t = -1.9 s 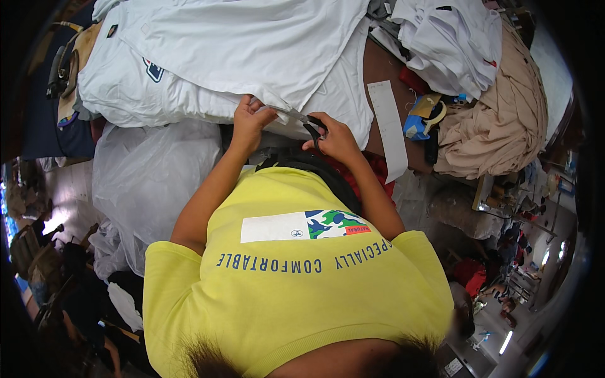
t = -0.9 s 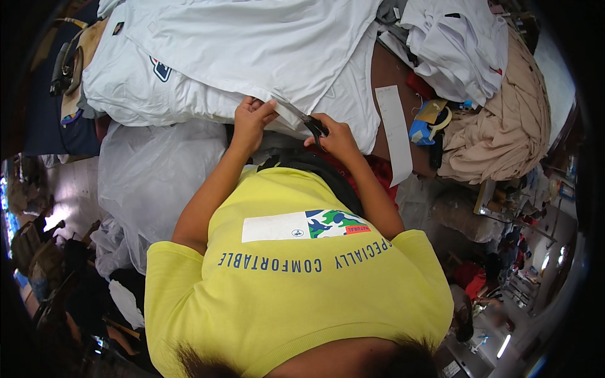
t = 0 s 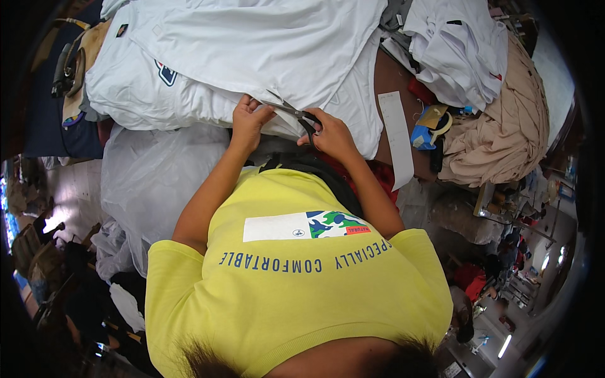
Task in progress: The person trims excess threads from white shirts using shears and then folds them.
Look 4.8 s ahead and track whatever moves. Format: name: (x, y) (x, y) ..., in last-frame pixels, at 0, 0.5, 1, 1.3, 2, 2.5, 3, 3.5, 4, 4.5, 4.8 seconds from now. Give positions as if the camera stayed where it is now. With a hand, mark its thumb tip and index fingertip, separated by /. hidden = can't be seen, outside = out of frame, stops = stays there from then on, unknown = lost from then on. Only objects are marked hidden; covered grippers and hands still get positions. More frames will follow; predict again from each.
black and red handled scissors: (299, 114) (297, 112) (295, 110) (283, 102) (280, 101) (273, 96) (265, 93) (262, 91) (395, 107) (396, 135) (396, 135)
white inside-out Dickies sleeveless shirt: (264, 44) (261, 43) (259, 40) (258, 39) (257, 37) (256, 36) (256, 35) (255, 36) (270, 46) (261, 38) (262, 37)
left hand: (271, 105)/(263, 90) (263, 99)/(255, 86) (258, 94)/(250, 82) (258, 95)/(249, 81) (247, 91)/(239, 78) (243, 89)/(235, 76) (239, 87)/(230, 76) (239, 88)/(231, 77) (259, 95)/(261, 100) (262, 99)/(264, 102) (273, 105)/(270, 98)
right hand: (301, 141)/(309, 114) (300, 137)/(307, 112) (296, 132)/(304, 109) (286, 129)/(296, 101) (286, 124)/(292, 100) (281, 120)/(286, 95) (273, 117)/(279, 93) (273, 111)/(275, 92) (385, 120)/(399, 107) (408, 139)/(414, 139) (440, 141)/(435, 144)

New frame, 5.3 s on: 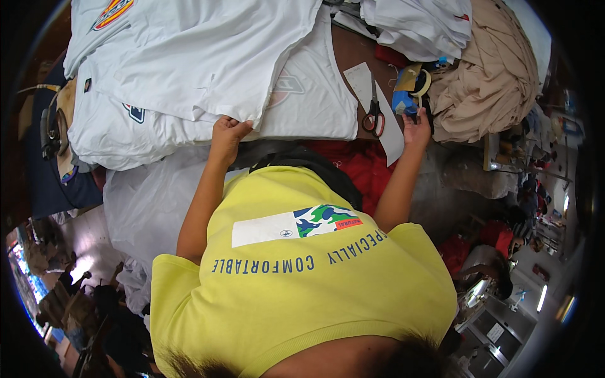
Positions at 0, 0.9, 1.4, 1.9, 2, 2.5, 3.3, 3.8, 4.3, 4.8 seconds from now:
white inside-out Dickies sleeveless shirt: (210, 51) (205, 53) (202, 56) (198, 56) (198, 55) (240, 67) (244, 65) stops
left hand: (250, 122)/(241, 117) (242, 109)/(251, 115) (254, 116)/(264, 126) (255, 115)/(267, 124) (256, 114)/(269, 120) (180, 129)/(171, 106) (170, 122)/(161, 117) (260, 134)/(261, 106) (257, 141)/(260, 113) (260, 140)/(265, 110)
right hand: (424, 108)/(420, 107) (309, 103)/(307, 106) (263, 113)/(271, 113) (271, 117)/(284, 118) (272, 116)/(276, 110) (383, 131)/(390, 114) (371, 106)/(380, 98) (305, 115)/(305, 97) (306, 124)/(303, 107) (297, 97)/(297, 92)

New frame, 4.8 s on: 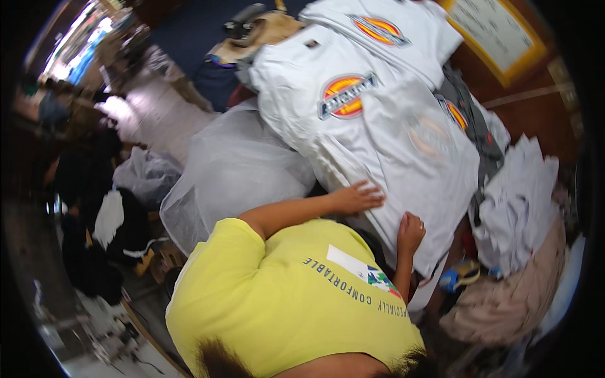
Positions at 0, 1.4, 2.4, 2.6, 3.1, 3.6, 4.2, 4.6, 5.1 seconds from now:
white inside-out Dickies sleeveless shirt: (406, 165) (406, 165) (406, 165) (406, 165) (406, 165) (408, 176) (408, 177) (408, 179) (413, 177)
left hand: (356, 216)/(381, 204) (357, 211)/(383, 202) (354, 213)/(379, 203) (358, 217)/(382, 204) (370, 223)/(388, 209) (381, 204)/(388, 193) (372, 204)/(381, 205) (367, 208)/(375, 208) (386, 200)/(386, 194)
right hand: (404, 217)/(406, 215) (401, 205)/(403, 201) (456, 257)/(461, 256) (463, 285)/(466, 288) (460, 285)/(454, 285) (419, 228)/(424, 225) (397, 236)/(396, 232) (395, 238)/(395, 233) (459, 285)/(460, 288)

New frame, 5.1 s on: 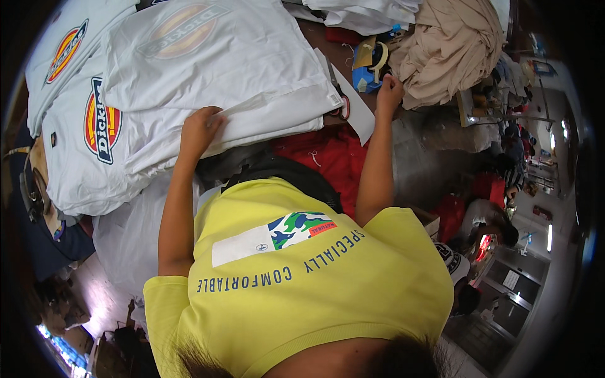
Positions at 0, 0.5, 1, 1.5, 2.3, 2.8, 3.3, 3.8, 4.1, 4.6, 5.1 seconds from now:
white inside-out Dickies sleeveless shirt: (210, 74) (207, 73) (204, 75) (201, 77) (201, 76) (208, 70) (221, 65) (229, 66) (233, 77) (236, 76) (204, 80)
left hand: (222, 115)/(217, 110) (217, 110)/(213, 110) (219, 110)/(214, 110) (221, 111)/(215, 107) (221, 114)/(214, 103) (240, 108)/(233, 96) (269, 96)/(264, 82) (268, 103)/(269, 92) (276, 145)/(284, 139) (231, 136)/(231, 123) (121, 88)/(105, 89)
right hand: (381, 73)/(385, 73) (383, 73)/(379, 74) (372, 82)/(374, 85) (361, 86)/(364, 89) (227, 114)/(225, 98) (309, 81)/(315, 69) (324, 78)/(324, 69) (333, 85)/(329, 77) (339, 121)/(337, 118) (346, 136)/(349, 135) (288, 37)/(292, 32)

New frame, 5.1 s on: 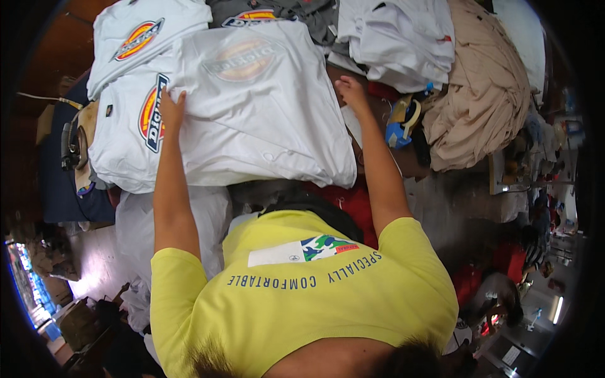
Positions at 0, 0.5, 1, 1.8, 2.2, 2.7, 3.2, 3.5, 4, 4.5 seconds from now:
white inside-out Dickies sleeveless shirt: (255, 109) (246, 115) (255, 153) (243, 209) (253, 134) (273, 129) (280, 122) (280, 119) (268, 122) (257, 132)
left hand: (180, 93)/(167, 89) (157, 132)/(158, 128) (185, 140)/(176, 135) (171, 231)/(166, 213) (171, 85)/(165, 72) (296, 74)/(291, 81) (282, 41)/(303, 55) (259, 36)/(286, 47) (208, 63)/(227, 68) (190, 80)/(209, 76)
right hand: (334, 84)/(338, 80) (361, 121)/(361, 116) (330, 122)/(331, 126) (364, 224)/(361, 219) (326, 73)/(330, 65) (340, 170)/(346, 161) (339, 173)/(345, 172) (338, 175)/(343, 174) (333, 181)/(331, 177) (329, 185)/(327, 180)

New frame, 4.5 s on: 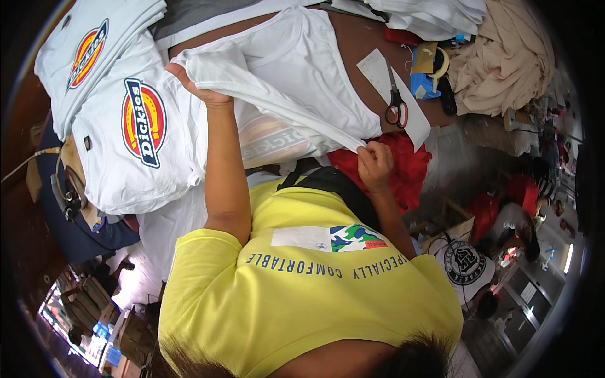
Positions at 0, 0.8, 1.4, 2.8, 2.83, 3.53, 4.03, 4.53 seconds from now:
white inside-out Dickies sleeveless shirt: (272, 112) (262, 112) (269, 107) (272, 119) (269, 120) (278, 120) (280, 127) (286, 116)
left hand: (167, 71)/(190, 59) (158, 86)/(179, 64) (173, 78)/(191, 71) (227, 105)/(223, 96) (226, 107)/(222, 96) (197, 96)/(206, 102) (188, 101)/(202, 103) (223, 3)/(218, 1)
right hand: (362, 152)/(360, 148) (366, 136)/(362, 134) (351, 102)/(342, 94) (362, 114)/(354, 105) (362, 114)/(354, 105) (360, 127)/(354, 118) (361, 129)/(359, 117) (365, 141)/(361, 120)

